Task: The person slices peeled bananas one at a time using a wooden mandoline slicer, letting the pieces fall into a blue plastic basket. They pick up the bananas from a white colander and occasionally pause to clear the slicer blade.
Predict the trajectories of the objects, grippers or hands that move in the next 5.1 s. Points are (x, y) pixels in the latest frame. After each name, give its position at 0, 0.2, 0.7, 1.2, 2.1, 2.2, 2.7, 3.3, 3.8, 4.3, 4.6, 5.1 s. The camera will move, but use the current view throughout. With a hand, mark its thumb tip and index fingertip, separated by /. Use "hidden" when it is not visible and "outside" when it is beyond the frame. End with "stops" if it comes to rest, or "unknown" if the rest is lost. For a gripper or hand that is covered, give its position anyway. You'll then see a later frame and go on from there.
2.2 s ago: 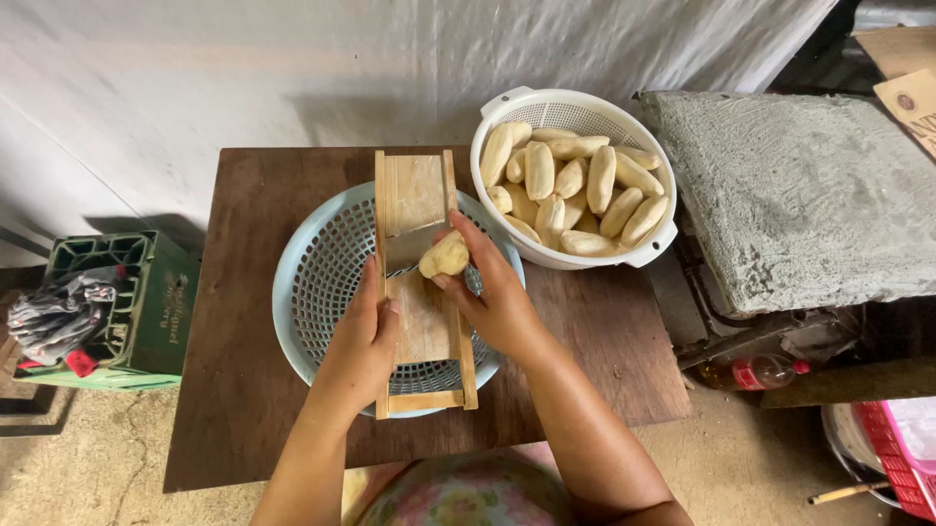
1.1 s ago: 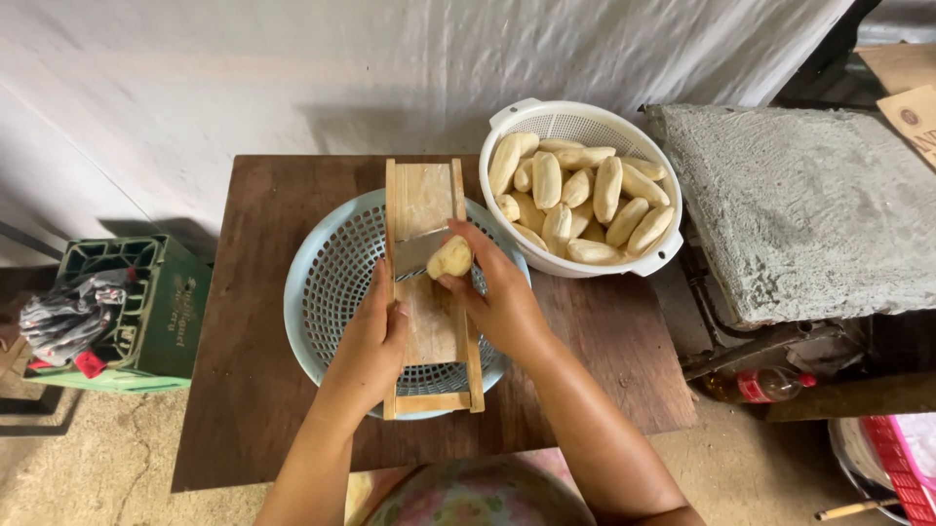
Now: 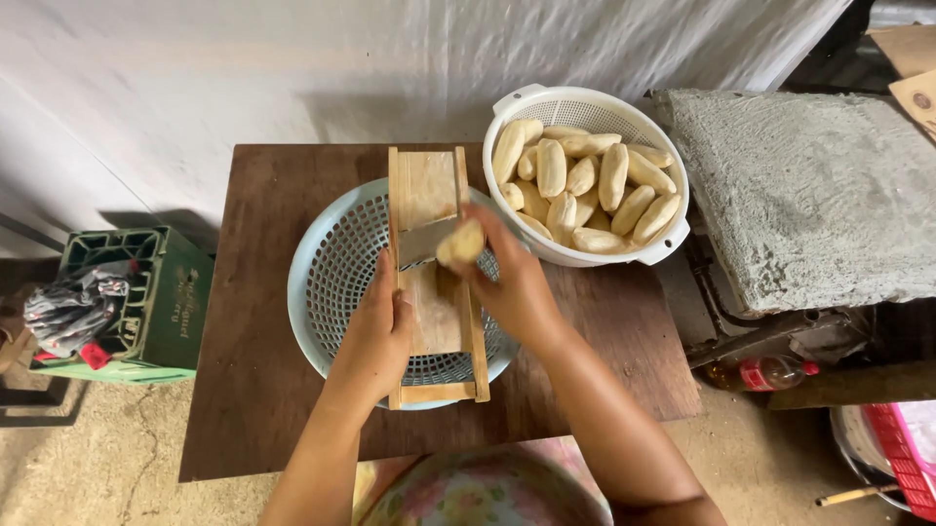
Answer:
wooden mandoline slicer: (434, 272) (434, 269) (435, 270) (436, 272) (394, 260) (409, 267) (426, 271) stops
peeled banana: (461, 244) (458, 269) (457, 283) (457, 268) (440, 171) (438, 195) (448, 228) (456, 215) (456, 242) (451, 282) (448, 213) (450, 208)
left hand: (404, 298)/(381, 250) (407, 294)/(381, 244) (403, 294)/(381, 248) (403, 298)/(382, 251) (351, 265)/(347, 229) (376, 291)/(362, 248) (396, 295)/(375, 249) stops
right hand: (452, 266)/(467, 206) (452, 287)/(465, 229) (452, 306)/(463, 250) (449, 289)/(463, 234) (423, 187)/(450, 126) (421, 215)/(445, 151) (436, 246)/(458, 196) (442, 236)/(464, 186) (446, 262)/(469, 212) (441, 298)/(465, 250) (434, 227)/(458, 186) (436, 229)/(462, 188)

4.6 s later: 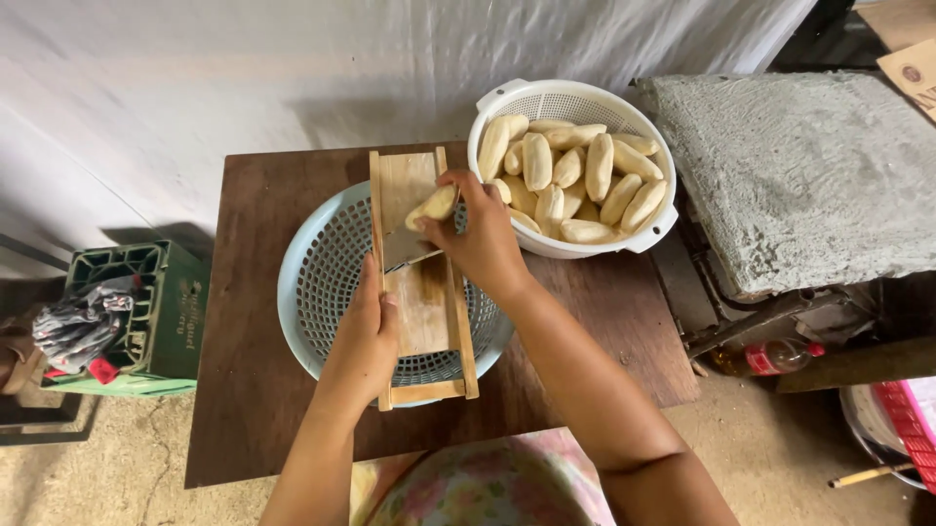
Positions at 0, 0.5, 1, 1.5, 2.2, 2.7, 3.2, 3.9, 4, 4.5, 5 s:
wooden mandoline slicer: (418, 273) (418, 269) (378, 264) (413, 275) (416, 275) (418, 275) (418, 276) (419, 275) (419, 274) (420, 271) (404, 269)
peeled banana: (433, 207) (435, 203) (499, 175) (443, 280) (419, 272) (427, 235) (425, 222) (436, 277) (440, 298) (436, 298) (439, 201)
left hand: (391, 294)/(368, 252) (390, 293)/(367, 249) (333, 282)/(333, 245) (385, 299)/(357, 257) (389, 303)/(360, 259) (391, 304)/(364, 260) (391, 302)/(366, 254) (390, 306)/(364, 258) (390, 309)/(363, 256) (390, 308)/(365, 254) (375, 284)/(363, 231)
right hand: (420, 222)/(442, 180) (422, 224)/(446, 182) (514, 169)/(504, 169) (444, 301)/(456, 262) (422, 294)/(420, 264) (427, 252)/(427, 227) (422, 234)/(424, 209) (431, 297)/(440, 267) (432, 314)/(441, 282) (431, 315)/(439, 286) (458, 187)/(447, 182)

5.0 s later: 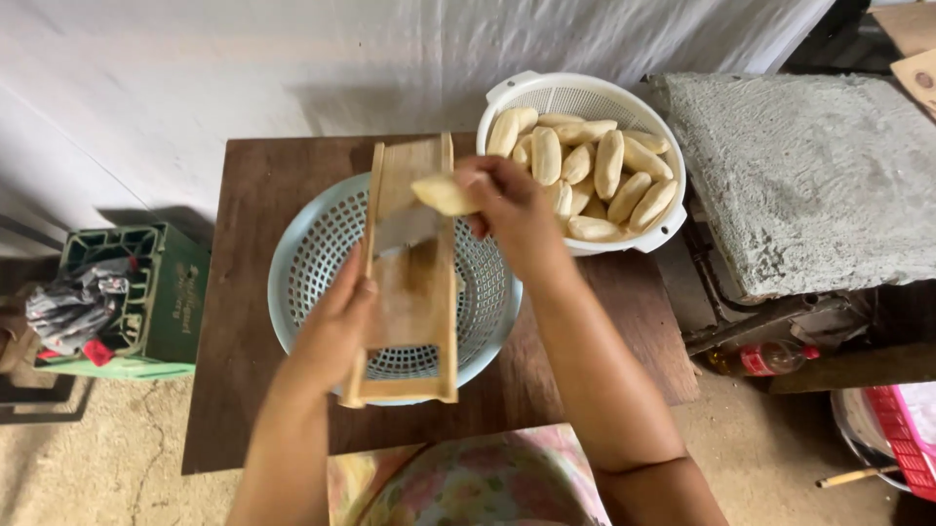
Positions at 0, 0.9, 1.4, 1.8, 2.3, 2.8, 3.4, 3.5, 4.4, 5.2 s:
wooden mandoline slicer: (409, 263) (425, 272) (425, 273) (425, 275) (425, 274) (427, 271) (428, 272) (427, 276) (427, 268) (425, 258)
peeled banana: (446, 194) (435, 309) (438, 272) (434, 225) (435, 209) (439, 217) (437, 215) (434, 212) (435, 280) (432, 198)
left hand: (380, 277)/(369, 224) (400, 310)/(371, 260) (402, 305)/(371, 258) (402, 305)/(373, 259) (404, 302)/(373, 254) (403, 306)/(375, 258) (405, 300)/(377, 256) (405, 300)/(376, 258) (403, 297)/(377, 247) (403, 284)/(377, 236)
right hand: (467, 181)/(456, 175) (448, 326)/(439, 293) (447, 291)/(439, 260) (438, 237)/(436, 213) (434, 221)/(437, 198) (438, 232)/(442, 207) (439, 230)/(439, 207) (434, 221)/(435, 197) (439, 295)/(442, 270) (430, 208)/(436, 188)

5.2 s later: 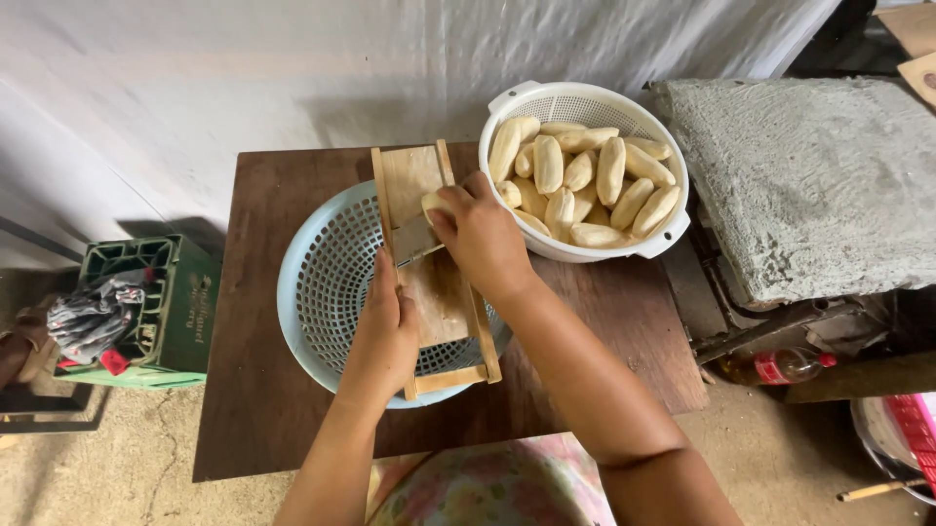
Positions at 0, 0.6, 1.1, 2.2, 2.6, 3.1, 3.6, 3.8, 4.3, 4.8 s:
wooden mandoline slicer: (429, 264) (426, 263) (372, 264) (421, 280) stops
peeled banana: (434, 205) (433, 197) (480, 175) (440, 290) (435, 279) (423, 224) (423, 223) (432, 271) (429, 229) (426, 221)
left hand: (407, 290)/(381, 243) (401, 294)/(382, 251) (331, 286)/(341, 249) (394, 316)/(366, 269) (395, 308)/(366, 261) stops
right hand: (433, 214)/(439, 195) (432, 195)/(436, 179) (509, 162)/(481, 155) (443, 321)/(443, 280) (438, 311)/(438, 271) (427, 245)/(424, 218) (425, 246)/(420, 218) (440, 307)/(435, 265) (436, 250)/(425, 218) (436, 239)/(426, 206)

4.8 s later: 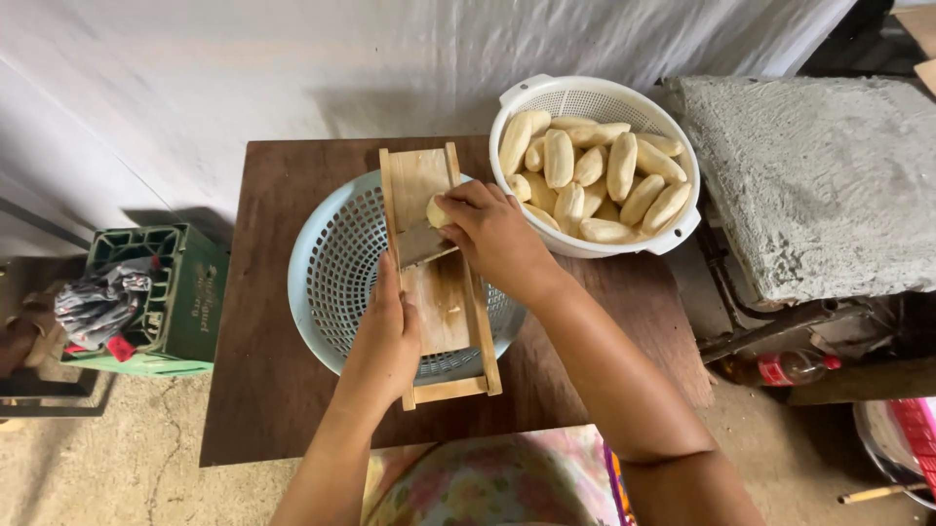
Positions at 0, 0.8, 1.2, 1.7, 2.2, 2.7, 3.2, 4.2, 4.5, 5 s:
wooden mandoline slicer: (434, 270) (437, 270) (435, 270) (439, 270) (441, 269) (440, 270) (441, 268) (414, 260) (399, 247) (444, 273)
peeled banana: (437, 212) (444, 278) (438, 208) (441, 214) (444, 253) (450, 282) (442, 242) (427, 206) (418, 192) (450, 284)
left hand: (409, 297)/(382, 250) (408, 298)/(382, 255) (410, 297)/(383, 251) (412, 295)/(387, 252) (411, 296)/(385, 254) (414, 294)/(389, 249) (413, 291)/(387, 248) (373, 272)/(369, 230) (360, 253)/(355, 207) (415, 293)/(394, 245)
right hand: (447, 230)/(437, 196) (458, 305)/(446, 276) (447, 226)/(438, 200) (451, 231)/(443, 204) (459, 272)/(451, 242) (463, 301)/(456, 268) (454, 266)/(448, 234) (450, 222)/(431, 194) (431, 207)/(421, 177) (468, 307)/(460, 277)

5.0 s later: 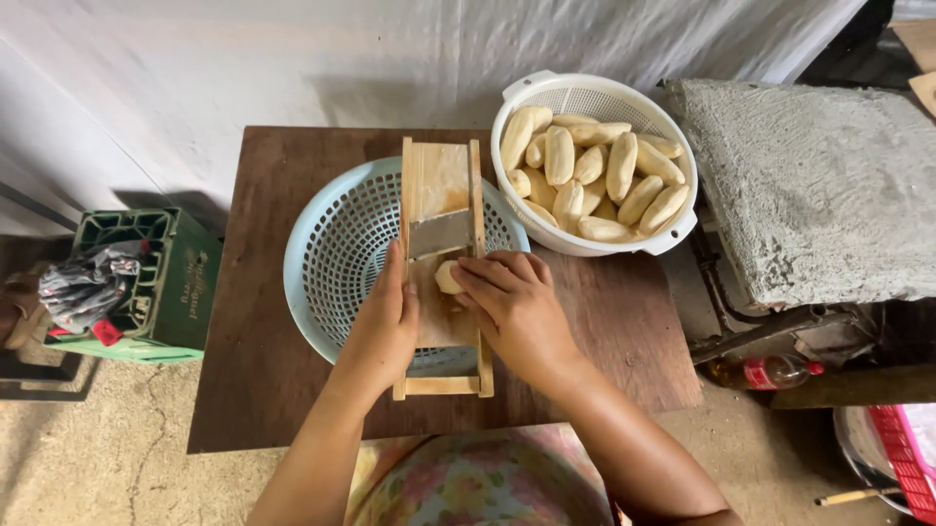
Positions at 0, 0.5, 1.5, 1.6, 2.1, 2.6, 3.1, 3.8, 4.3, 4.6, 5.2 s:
wooden mandoline slicer: (442, 266) (426, 246) (430, 250) stops
peeled banana: (449, 276) (433, 239) (429, 201) (432, 239) (427, 220) (427, 208) (428, 200) (434, 245) (437, 187) (439, 250) (440, 207)
left hand: (412, 285)/(393, 236) (402, 266)/(374, 217) (403, 274)/(380, 223) stops
right hand: (466, 300)/(459, 270) (449, 258)/(438, 232) (442, 210)/(433, 195) (451, 257)/(441, 238) (442, 238)/(434, 221) (436, 223)/(431, 208) (435, 209)/(433, 197) (443, 264)/(434, 235) (442, 206)/(438, 184) (446, 277)/(440, 242) (443, 227)/(442, 203)

